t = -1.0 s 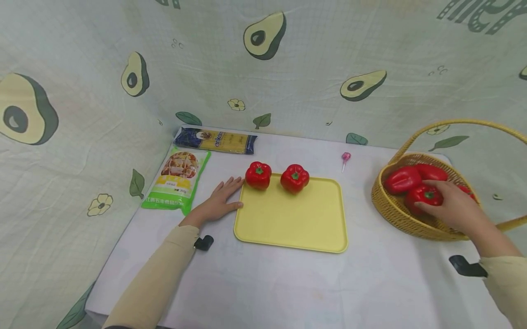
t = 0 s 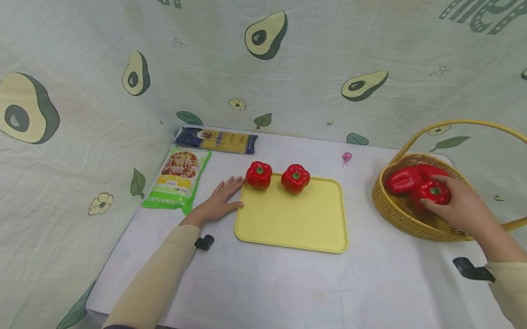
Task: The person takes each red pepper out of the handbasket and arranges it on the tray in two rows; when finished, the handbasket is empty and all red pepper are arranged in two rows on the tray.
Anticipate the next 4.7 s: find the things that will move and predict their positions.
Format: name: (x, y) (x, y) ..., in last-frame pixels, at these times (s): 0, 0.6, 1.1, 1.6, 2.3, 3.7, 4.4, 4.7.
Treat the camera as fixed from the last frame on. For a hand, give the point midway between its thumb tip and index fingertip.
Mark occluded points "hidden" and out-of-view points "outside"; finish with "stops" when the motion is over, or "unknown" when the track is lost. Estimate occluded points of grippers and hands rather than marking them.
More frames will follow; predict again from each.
red bell pepper: (431, 195) (434, 191) (432, 190) (424, 190) (405, 191) (356, 196) (338, 189) (334, 186)
right hand: (437, 191) (439, 187) (434, 185) (428, 185) (408, 189) (358, 194) (340, 185) (336, 182)

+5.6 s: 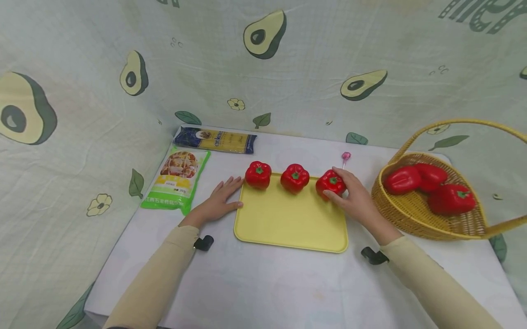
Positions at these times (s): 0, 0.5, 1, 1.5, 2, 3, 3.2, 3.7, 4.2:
right hand: (332, 181) (334, 182) (339, 185) (346, 187) (361, 186) (403, 177) (415, 175) (438, 171) (453, 173)

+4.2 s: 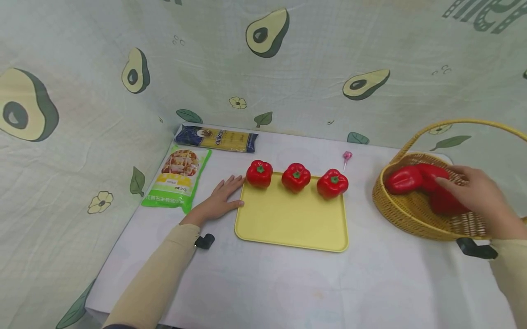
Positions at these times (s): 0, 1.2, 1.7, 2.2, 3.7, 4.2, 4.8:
red bell pepper: (448, 200) (449, 199) (446, 198) (445, 197) (444, 192) (440, 192) (431, 193)
right hand: (455, 174) (459, 191) (456, 190) (458, 190) (450, 184) (443, 184) (430, 186)

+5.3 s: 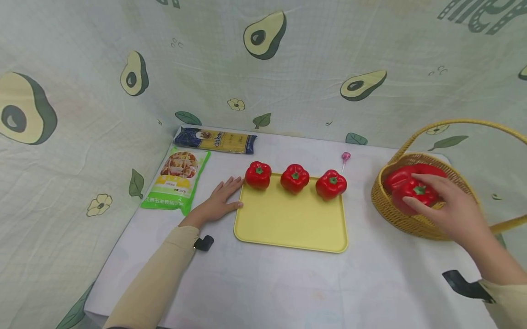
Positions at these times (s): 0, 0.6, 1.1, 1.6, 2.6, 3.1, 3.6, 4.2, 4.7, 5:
red bell pepper: (414, 195) (397, 201) (378, 207) (359, 210) (323, 212) (306, 210) (289, 209) (271, 204) (260, 204) (258, 203)
right hand: (416, 190) (397, 198) (377, 206) (358, 211) (320, 213) (302, 212) (284, 211) (266, 206) (255, 205) (252, 203)

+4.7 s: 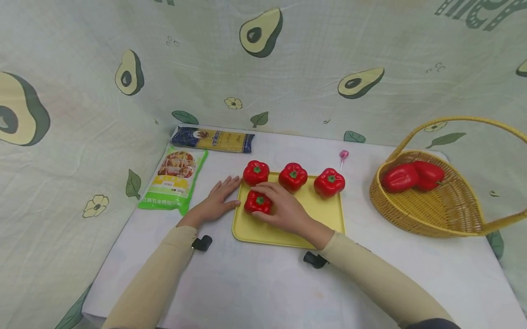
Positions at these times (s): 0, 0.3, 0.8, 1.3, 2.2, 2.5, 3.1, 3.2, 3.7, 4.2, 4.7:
right hand: (253, 204) (250, 202) (250, 202) (252, 202) (268, 203) (274, 204) (292, 204) (295, 204) (309, 200) (323, 197) (345, 191)

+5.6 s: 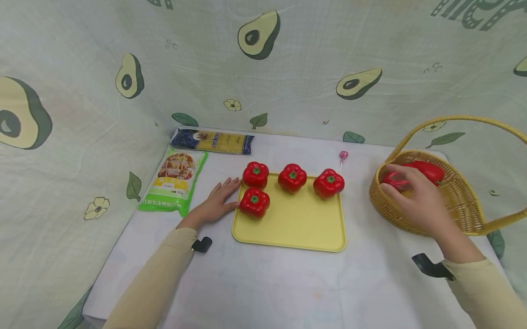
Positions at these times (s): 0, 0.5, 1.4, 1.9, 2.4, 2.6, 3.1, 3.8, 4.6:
right hand: (390, 178) (411, 169) (436, 156) (442, 162) (442, 171) (441, 173) (441, 172) (443, 171) (442, 168)

